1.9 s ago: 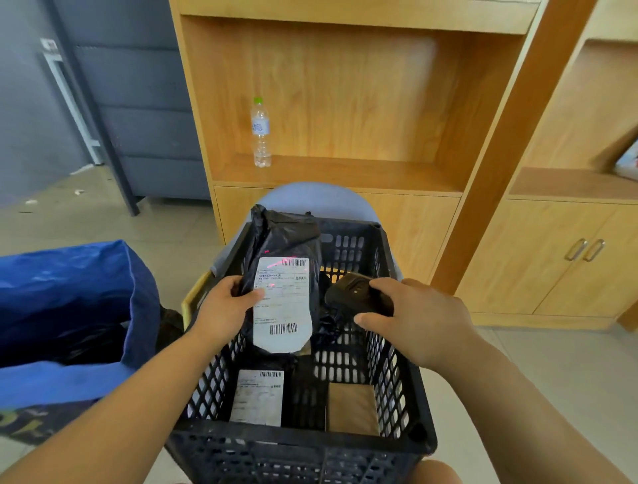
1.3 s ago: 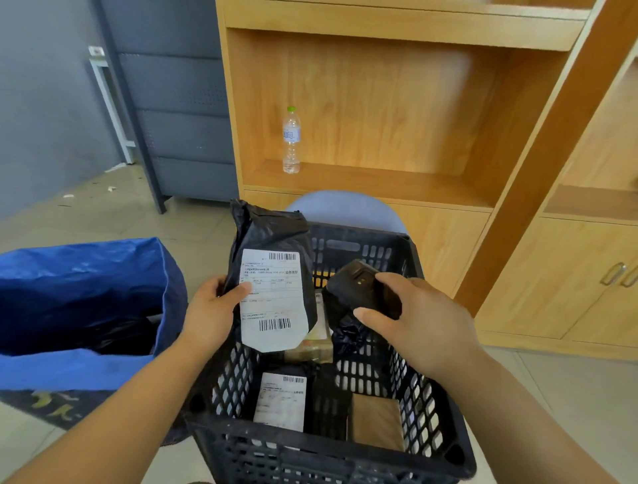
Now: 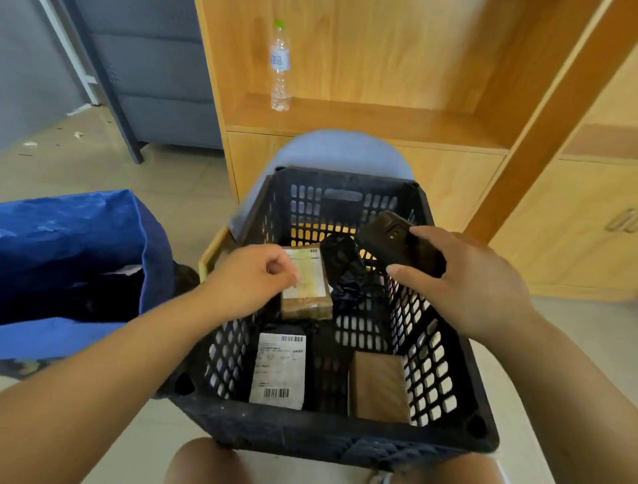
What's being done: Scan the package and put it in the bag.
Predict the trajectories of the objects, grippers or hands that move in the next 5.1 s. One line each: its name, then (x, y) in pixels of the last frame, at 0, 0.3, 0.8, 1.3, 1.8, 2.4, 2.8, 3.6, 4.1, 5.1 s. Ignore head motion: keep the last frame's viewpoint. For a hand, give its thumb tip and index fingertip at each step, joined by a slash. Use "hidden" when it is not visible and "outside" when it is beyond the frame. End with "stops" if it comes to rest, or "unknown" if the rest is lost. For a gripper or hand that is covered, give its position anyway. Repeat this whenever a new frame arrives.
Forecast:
black handheld scanner: (397, 244) (439, 237) (453, 232) (439, 226) (430, 231) (433, 242) (437, 257) (413, 238) (218, 225) (407, 227)
black wrapped rectangular parcel: (344, 267) (344, 267) (352, 266) (321, 251) (317, 265) (324, 278) (330, 258) (281, 227) (31, 209) (120, 287)
left hand: (302, 272)/(298, 277) (350, 285)/(337, 288) (356, 279)/(341, 276) (333, 263)/(328, 259) (316, 264)/(298, 262) (336, 283)/(327, 279) (335, 273)/(299, 249) (295, 246)/(255, 219) (38, 207)/outside (319, 275)/(307, 272)
right hand: (388, 264)/(406, 224) (434, 252)/(447, 226) (447, 243)/(458, 223) (433, 239)/(444, 214) (423, 244)/(435, 218) (425, 254)/(437, 226) (429, 270)/(441, 240) (402, 258)/(421, 217) (200, 247)/(228, 204) (397, 249)/(414, 212)

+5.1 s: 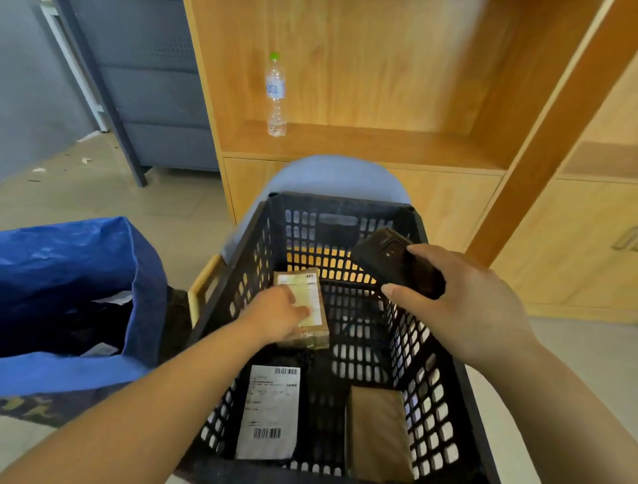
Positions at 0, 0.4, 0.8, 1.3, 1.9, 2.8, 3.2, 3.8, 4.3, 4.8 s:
black handheld scanner: (395, 260) (393, 252) (403, 257) (432, 264) (431, 287) (425, 332) (436, 312) (447, 274) (445, 276) (437, 281)
cardboard box with yellow-taped label: (303, 306) (300, 303) (316, 304) (333, 270) (310, 245) (305, 243) (302, 244) (303, 245) (300, 244) (294, 243)
left hand: (310, 306)/(298, 302) (321, 311)/(287, 316) (328, 322)/(290, 304) (331, 297)/(300, 267) (301, 288)/(291, 258) (305, 292)/(287, 262) (301, 296)/(286, 267) (301, 300)/(279, 259) (297, 300)/(278, 264) (288, 300)/(267, 260)
right hand: (383, 285)/(403, 243) (388, 269)/(400, 237) (396, 274)/(409, 246) (426, 278)/(440, 252) (426, 307)/(437, 259) (417, 356)/(423, 308) (426, 337)/(437, 292) (433, 299)/(467, 290) (434, 300)/(466, 293) (425, 303)/(456, 294)

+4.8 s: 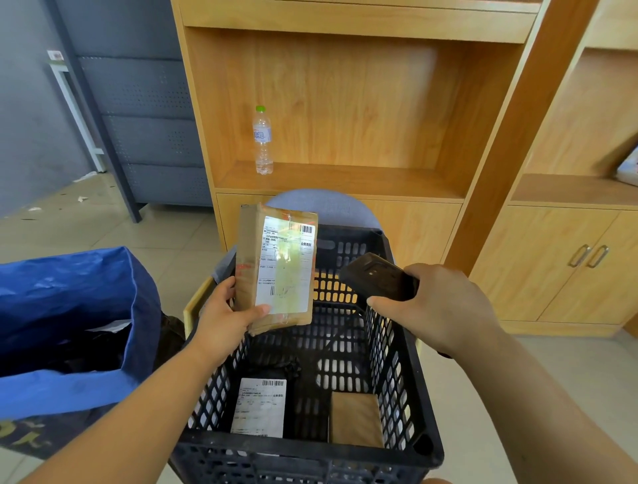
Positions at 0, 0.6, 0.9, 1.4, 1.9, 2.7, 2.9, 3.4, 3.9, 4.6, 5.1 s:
black handheld scanner: (379, 279) (210, 267) (166, 274) (227, 276) (343, 298) (356, 293) (357, 292) (395, 299) (385, 317) (374, 331) (237, 258)
cardboard box with yellow-taped label: (278, 266) (137, 278) (64, 298) (79, 363) stops
crumpled black mailer with white label: (260, 404) (260, 404) (260, 404) (260, 404) (260, 404) (256, 430) (255, 433) (294, 331) (291, 274) (285, 272) (170, 275)
left hand: (268, 306)/(250, 274) (75, 300)/(63, 304) (10, 295)/(11, 311) (105, 291)/(110, 295) (284, 362)/(280, 348) (273, 403)/(277, 368) (279, 387)/(277, 360) (280, 313)/(276, 303) (275, 285)/(266, 266) (267, 285)/(252, 263) (98, 276)/(75, 282)
right hand: (369, 295)/(396, 290) (190, 289)/(226, 269) (146, 294)/(182, 275) (206, 297)/(241, 275) (332, 318)/(355, 297) (345, 308)/(364, 287) (347, 305)/(366, 286) (387, 276)/(380, 293) (373, 284)/(362, 318) (353, 301)/(351, 333) (230, 266)/(242, 261)

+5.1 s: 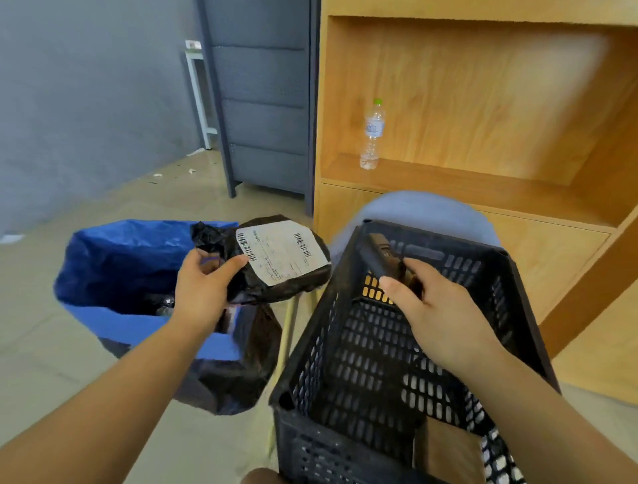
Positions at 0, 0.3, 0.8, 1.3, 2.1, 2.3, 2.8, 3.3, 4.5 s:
black handheld scanner: (389, 264) (317, 253) (392, 267) (594, 356) (573, 352) (562, 346) (548, 345) (539, 342) (538, 352)
crumpled black mailer with white label: (271, 256) (188, 239) (198, 299) stops
small brown cardboard box: (451, 452) (451, 452) (451, 452) (451, 452) (437, 445) (440, 392) (422, 403) (404, 439) (399, 312)
left hand: (244, 254)/(226, 255) (167, 223)/(157, 238) (282, 270)/(283, 277) (446, 362)/(437, 365) (433, 427)/(438, 402) (428, 383)/(437, 352) (424, 401)/(423, 346) (425, 408)/(414, 397) (414, 330)/(387, 289)
right hand: (383, 271)/(391, 268) (316, 261)/(325, 255) (390, 274)/(396, 264) (595, 310)/(567, 345) (569, 360)/(566, 361) (556, 354)/(558, 360) (540, 351)/(543, 356) (534, 350)/(536, 351) (536, 360)/(544, 371)

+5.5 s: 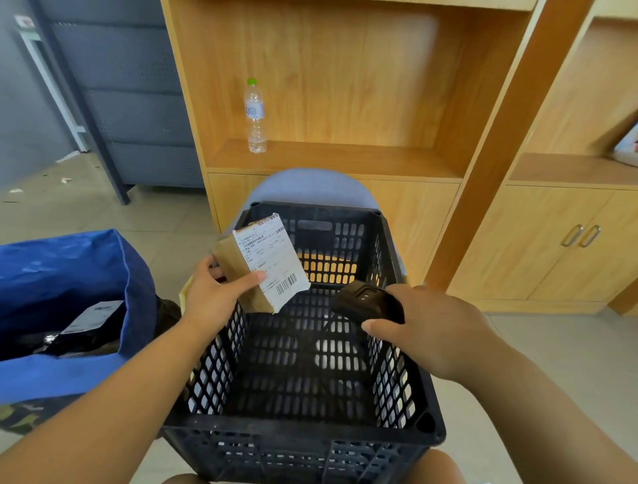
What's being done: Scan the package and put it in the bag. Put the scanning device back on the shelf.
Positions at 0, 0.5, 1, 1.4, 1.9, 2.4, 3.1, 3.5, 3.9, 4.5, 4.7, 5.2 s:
black handheld scanner: (367, 303) (212, 264) (176, 258) (232, 272) (362, 344) (419, 267) outside outside outside outside outside outside
small brown cardboard box: (261, 264) (75, 267) (69, 329) (69, 329) (69, 329) (69, 329) hidden hidden hidden hidden hidden hidden
left hand: (260, 274)/(226, 251) (49, 264)/outside (65, 283)/(52, 285) (113, 322)/(109, 329) (213, 376)/(211, 385) (311, 307)/(306, 315) outside outside outside outside outside outside/(631, 18)
right hand: (358, 316)/(379, 308) (192, 280)/(219, 253) (156, 272)/(190, 250) (210, 292)/(244, 269) (352, 387)/(372, 318) (417, 283)/(424, 277) outside/(535, 26) outside outside outside outside outside

